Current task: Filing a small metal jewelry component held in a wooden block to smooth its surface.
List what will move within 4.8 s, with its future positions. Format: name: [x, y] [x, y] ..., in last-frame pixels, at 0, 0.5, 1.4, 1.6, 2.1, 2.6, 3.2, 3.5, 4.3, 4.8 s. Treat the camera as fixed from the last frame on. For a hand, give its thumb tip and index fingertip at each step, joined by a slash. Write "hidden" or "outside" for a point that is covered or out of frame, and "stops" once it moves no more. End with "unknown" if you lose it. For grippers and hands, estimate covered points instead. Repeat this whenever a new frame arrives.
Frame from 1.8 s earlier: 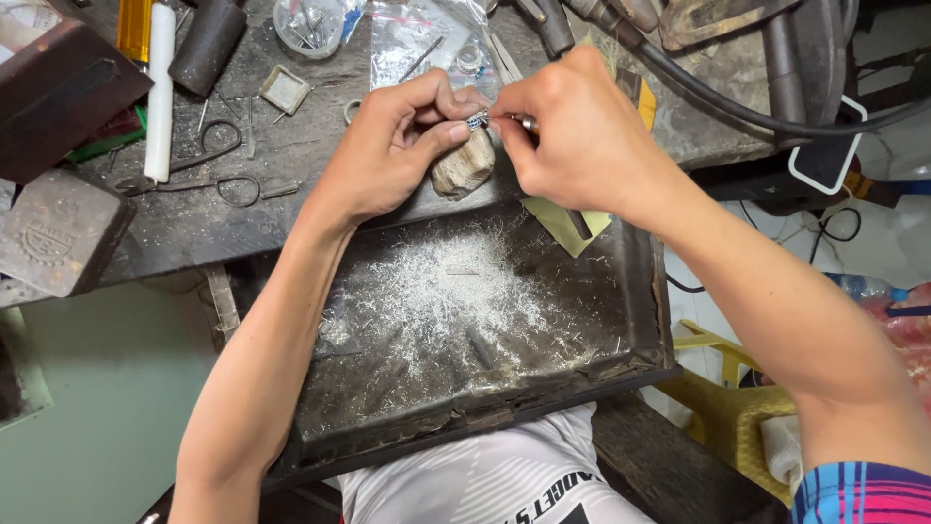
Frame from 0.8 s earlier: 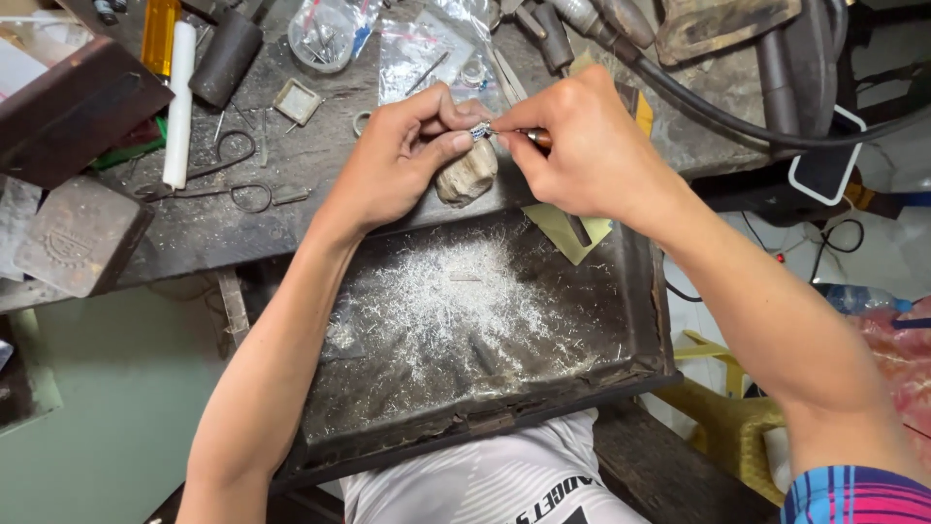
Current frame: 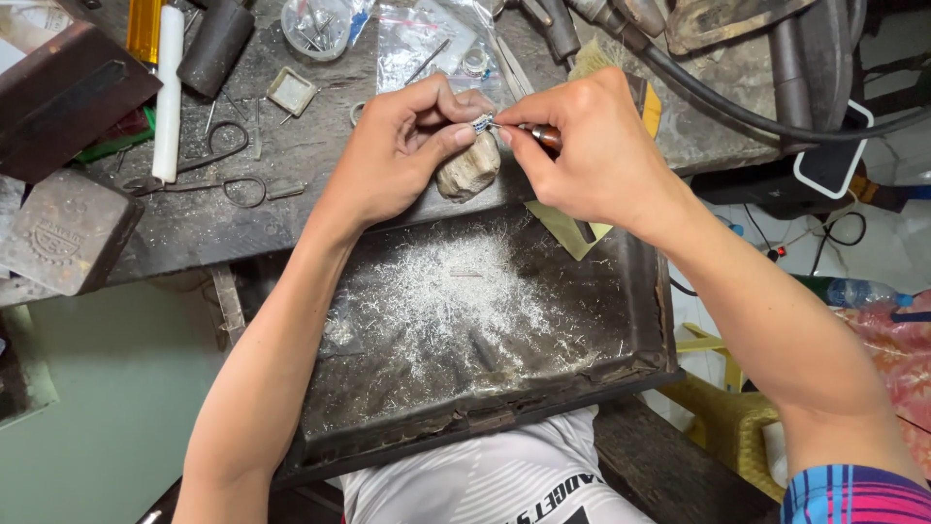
small silver ring with blue detail: [482, 124] [482, 126] [481, 126] [482, 124] [477, 121] [468, 117] [461, 133] [457, 130] [466, 124] [458, 115]
small metal hand tool with brown wooden handle: [540, 132] [539, 136] [522, 126] [518, 124] [591, 126] [631, 139] stops
left hand: [471, 131]/[453, 134] [472, 132]/[451, 134] [472, 134]/[450, 136] [471, 134]/[456, 137] [467, 124]/[468, 97] [461, 134]/[456, 81] [459, 137]/[471, 110] [469, 142]/[475, 113] [467, 137]/[471, 109] [452, 117]/[461, 95]
right hand: [507, 129]/[493, 136] [504, 131]/[493, 143] [517, 122]/[542, 151] [515, 119]/[540, 149] [555, 102]/[549, 68] [616, 93]/[608, 77] stops

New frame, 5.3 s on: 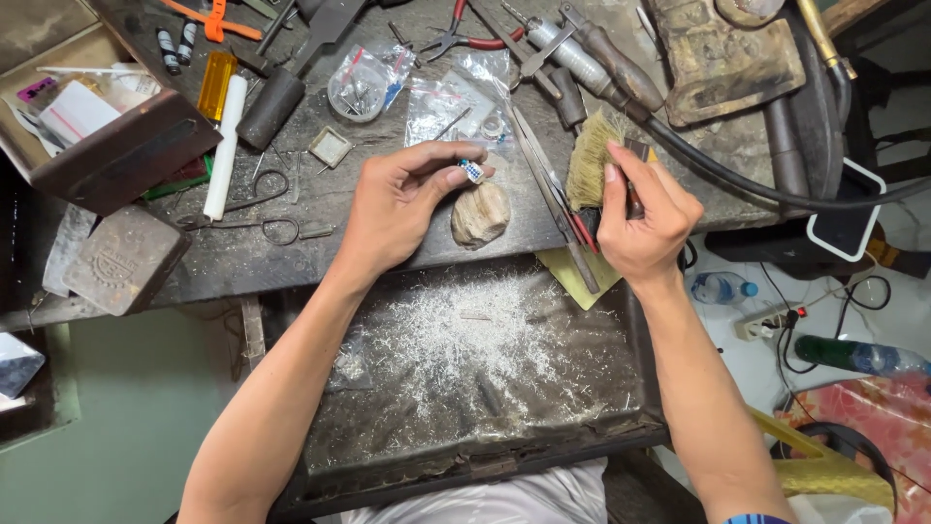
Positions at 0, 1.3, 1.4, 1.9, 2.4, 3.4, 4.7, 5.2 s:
small silver ring with blue detail: [471, 170] [477, 184] [483, 182] stops
small metal hand tool with brown wooden handle: [631, 198] [600, 217] [578, 223] [542, 201] [543, 197] [526, 190] [534, 186] [532, 179]
left hand: [465, 170]/[479, 148] [487, 198]/[480, 179] [480, 189]/[482, 179] [474, 184]/[485, 175] [473, 185]/[482, 182] [477, 185]/[480, 189] stops
right hand: [614, 161]/[605, 145] [566, 202]/[549, 180] [541, 216]/[520, 196] [522, 198]/[496, 186] [521, 194]/[493, 184] [515, 206]/[520, 225] [514, 185]/[501, 195] [516, 192]/[514, 207]

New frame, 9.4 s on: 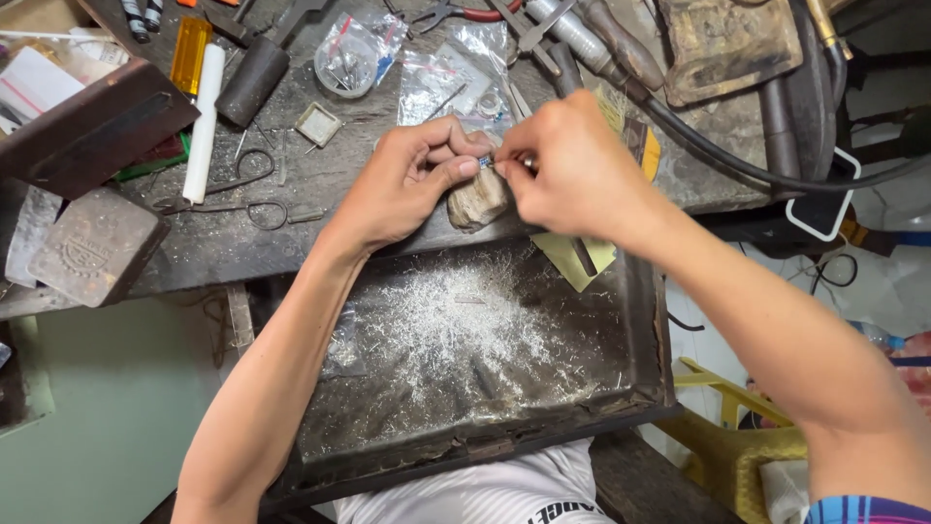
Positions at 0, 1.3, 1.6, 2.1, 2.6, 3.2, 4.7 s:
right hand: [517, 163]/[500, 189] [512, 170]/[490, 165] [505, 160]/[502, 176] [531, 164]/[530, 203] [504, 164]/[489, 161] [504, 158]/[509, 176] [511, 178]/[491, 179]

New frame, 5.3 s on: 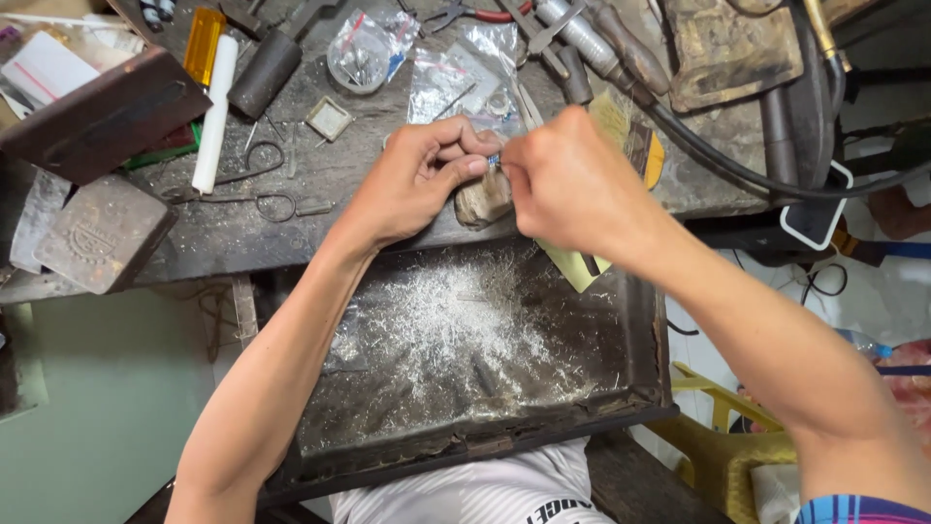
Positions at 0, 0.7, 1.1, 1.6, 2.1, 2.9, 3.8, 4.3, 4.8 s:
right hand: [539, 166]/[539, 209] [534, 157]/[557, 182] [514, 163]/[503, 162] [513, 161]/[508, 166] [532, 159]/[547, 198] [516, 159]/[507, 170] [519, 157]/[518, 184] [551, 169]/[540, 199] [514, 167]/[504, 169]

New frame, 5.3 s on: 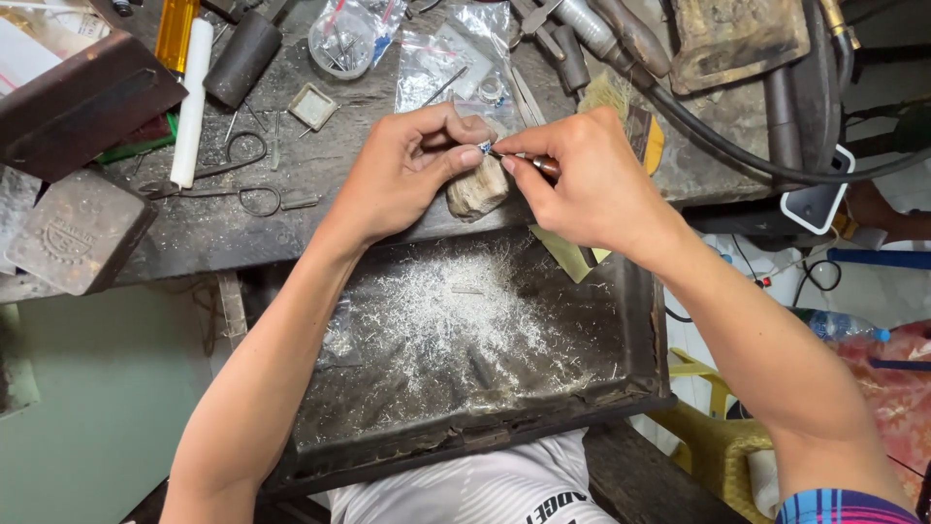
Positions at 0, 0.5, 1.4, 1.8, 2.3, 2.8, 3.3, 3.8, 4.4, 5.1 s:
small metal hand tool with brown wooden handle: [541, 163] [543, 162] [529, 146] [531, 149] [544, 152] [547, 153] [542, 146] stops
right hand: [509, 161]/[494, 154] [507, 159]/[493, 157] [513, 149]/[518, 176] [506, 154]/[499, 162] [506, 152]/[492, 150] [505, 152]/[494, 153] [504, 148]/[503, 157] [513, 143]/[508, 154] [505, 150]/[491, 148] [508, 148]/[503, 155]

